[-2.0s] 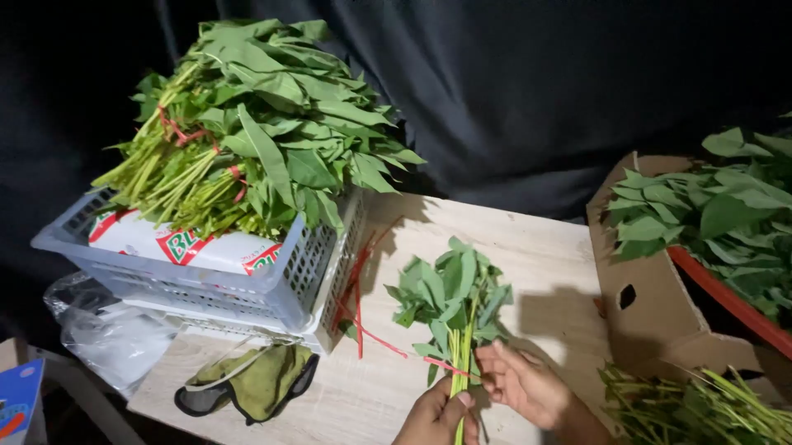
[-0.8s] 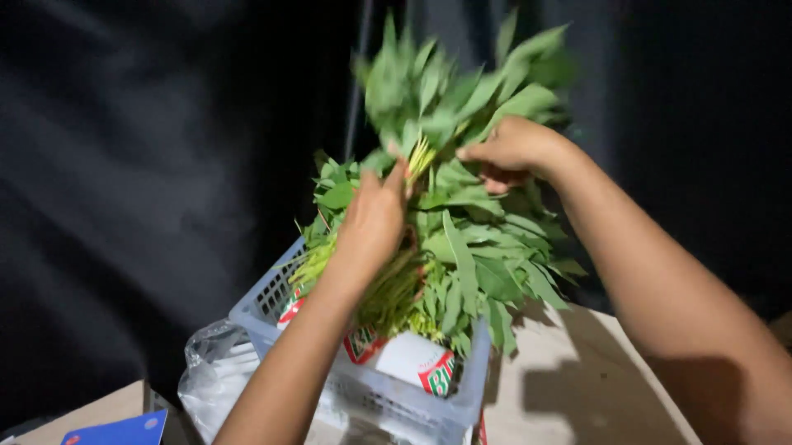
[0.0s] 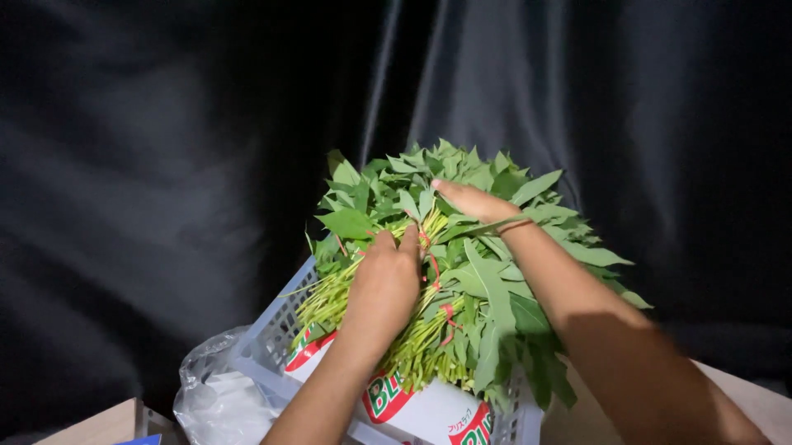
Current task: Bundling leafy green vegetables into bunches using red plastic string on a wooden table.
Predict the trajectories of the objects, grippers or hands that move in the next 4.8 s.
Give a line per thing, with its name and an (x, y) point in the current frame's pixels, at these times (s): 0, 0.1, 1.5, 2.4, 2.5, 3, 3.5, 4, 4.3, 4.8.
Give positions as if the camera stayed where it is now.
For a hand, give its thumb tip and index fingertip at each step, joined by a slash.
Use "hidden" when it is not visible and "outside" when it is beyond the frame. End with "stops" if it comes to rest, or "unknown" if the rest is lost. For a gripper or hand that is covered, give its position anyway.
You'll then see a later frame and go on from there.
left hand: (415, 251)/(411, 229) (416, 256)/(412, 231) outside outside outside outside outside outside outside outside
right hand: (433, 174)/(436, 184) (429, 181)/(438, 195) outside outside outside outside outside outside outside outside

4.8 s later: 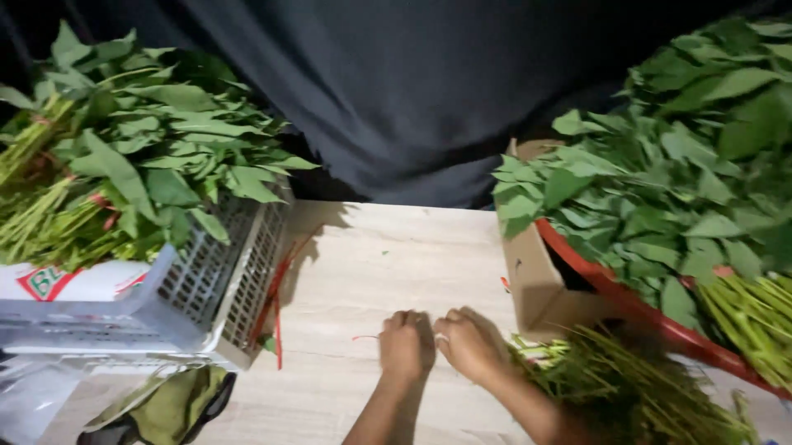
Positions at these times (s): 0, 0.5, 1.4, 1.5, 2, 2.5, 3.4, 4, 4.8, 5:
thin red plastic string: (369, 337) (389, 339) (279, 320) (277, 340) hidden hidden hidden hidden hidden hidden
large bunch of leafy greens: (742, 111) (742, 111) (742, 111) (742, 111) (742, 111) outside outside (763, 60) (462, 133) (421, 196)
wide red plastic string: outside outside outside outside outside outside outside outside (454, 157) (407, 229)
left hand: (424, 328)/(420, 316) (364, 338)/(361, 339) (308, 355)/(301, 341) (348, 355)/(330, 327) (600, 297)/(582, 261) outside outside outside (482, 224)/(478, 233) (437, 285)/(426, 267)
right hand: (439, 341)/(442, 338) (404, 329)/(402, 325) (310, 305)/(296, 297) (321, 299)/(314, 289) (550, 225)/(548, 224) outside outside outside (483, 149)/(458, 179) (442, 221)/(426, 234)

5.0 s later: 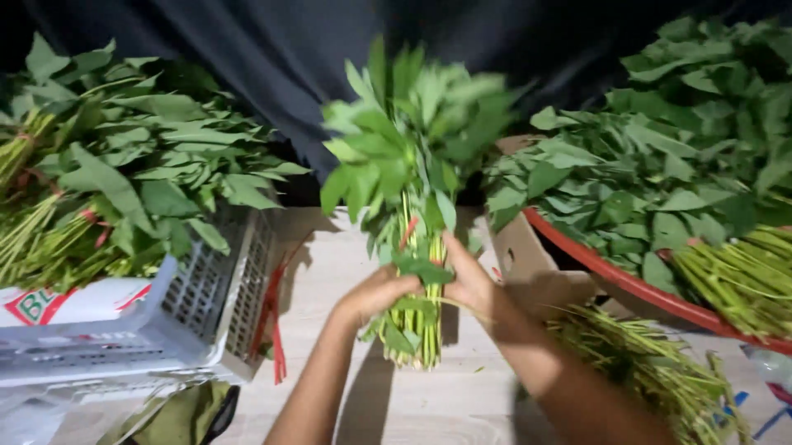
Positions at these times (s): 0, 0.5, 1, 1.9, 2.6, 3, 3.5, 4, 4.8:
large bunch of leafy greens: (415, 198) (397, 280) (410, 288) (417, 288) (427, 291) stops
wide red plastic string: (410, 230) (392, 323) (400, 335) (414, 337) (424, 342) (416, 339) stops
left hand: (445, 282)/(428, 265) (407, 355)/(382, 336) (426, 365)/(392, 338) (402, 342)/(413, 348) (414, 351)/(409, 344) (411, 337)/(409, 339) (415, 343)/(412, 341) (417, 340)/(416, 344) (409, 342)/(407, 342)
right hand: (440, 221)/(423, 235) (422, 324)/(421, 328) (424, 339)/(419, 336) (427, 342)/(434, 344) (441, 354)/(439, 346) (419, 338)/(417, 334) (421, 338)/(423, 335) (429, 338)/(430, 335) (426, 333)/(424, 330)

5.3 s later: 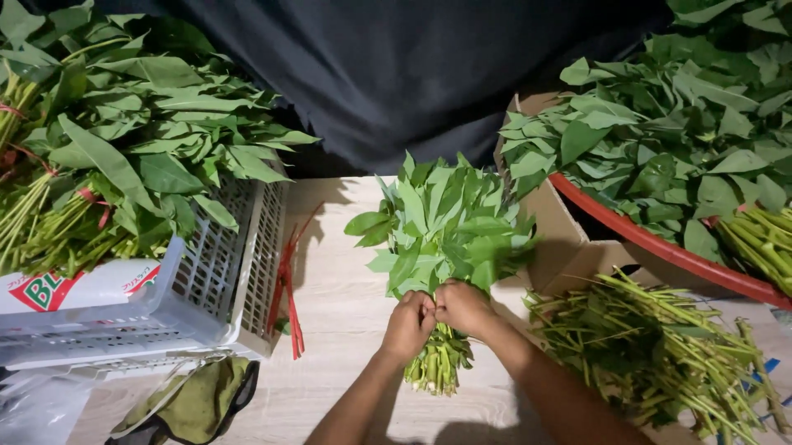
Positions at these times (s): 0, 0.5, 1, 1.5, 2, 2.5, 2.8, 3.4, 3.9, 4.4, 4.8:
left hand: (433, 312)/(431, 311) (438, 318)/(437, 316) (438, 317)/(435, 324) (425, 312)/(422, 312) (433, 316)/(427, 315) (431, 313)/(429, 313) (433, 315)/(431, 316) (427, 310)/(432, 320) (429, 307)/(436, 314) (419, 319)/(430, 321) (419, 317)/(428, 317)
right hand: (437, 313)/(444, 316) (447, 310)/(444, 306) (452, 312)/(452, 308) (432, 310)/(432, 304) (438, 312)/(438, 308) (439, 311)/(435, 307) (441, 315)/(439, 310) stops

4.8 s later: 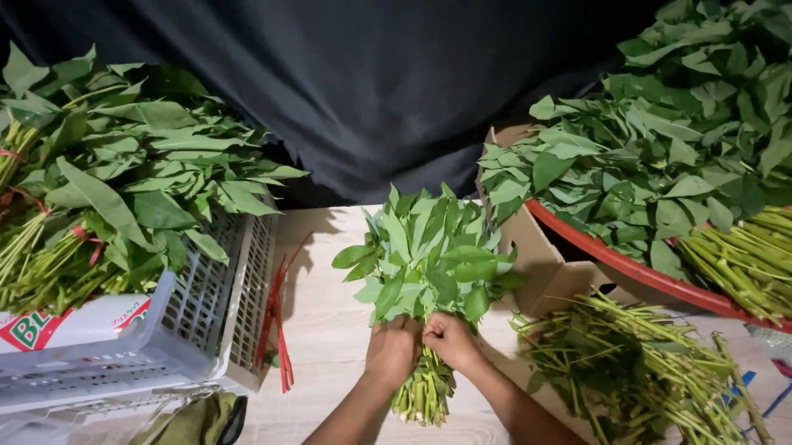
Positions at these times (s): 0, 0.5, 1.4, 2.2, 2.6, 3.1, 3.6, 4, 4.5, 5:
wide red plastic string: (423, 334) (421, 333) (427, 331) (430, 322) (426, 317) (432, 329) (433, 332) (417, 326) (425, 331) (431, 331)
left hand: (409, 343)/(417, 343) (407, 334)/(415, 342) (404, 344)/(414, 354) (411, 340)/(414, 344) (421, 347)/(419, 349) (417, 350)/(415, 349) (411, 349)/(413, 350) (414, 333)/(410, 339) (413, 342)/(418, 340) (425, 345)/(429, 348)

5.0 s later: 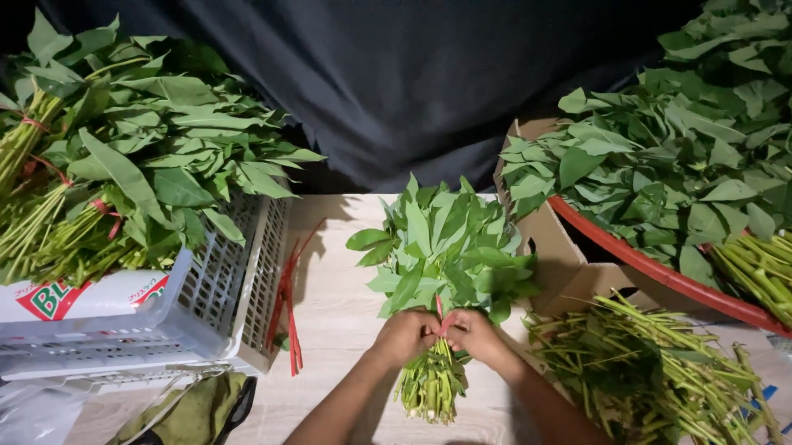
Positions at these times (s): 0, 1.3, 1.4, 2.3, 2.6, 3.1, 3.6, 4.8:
wide red plastic string: (441, 324) (439, 331) (437, 334) (434, 329) (432, 329) (437, 336) (438, 336) (429, 298)
left hand: (435, 338)/(439, 341) (421, 346)/(420, 348) (418, 343)/(427, 340) (419, 329)/(418, 332) (419, 336)/(418, 334) (427, 351)/(422, 353) (361, 334)/(344, 329) (412, 322)/(419, 318)
right hand: (443, 329)/(440, 330) (447, 338)/(447, 342) (447, 339)/(443, 340) (442, 331)/(444, 331) (454, 331)/(452, 329) (465, 335)/(458, 336) (502, 321)/(503, 321) (453, 286)/(445, 283)

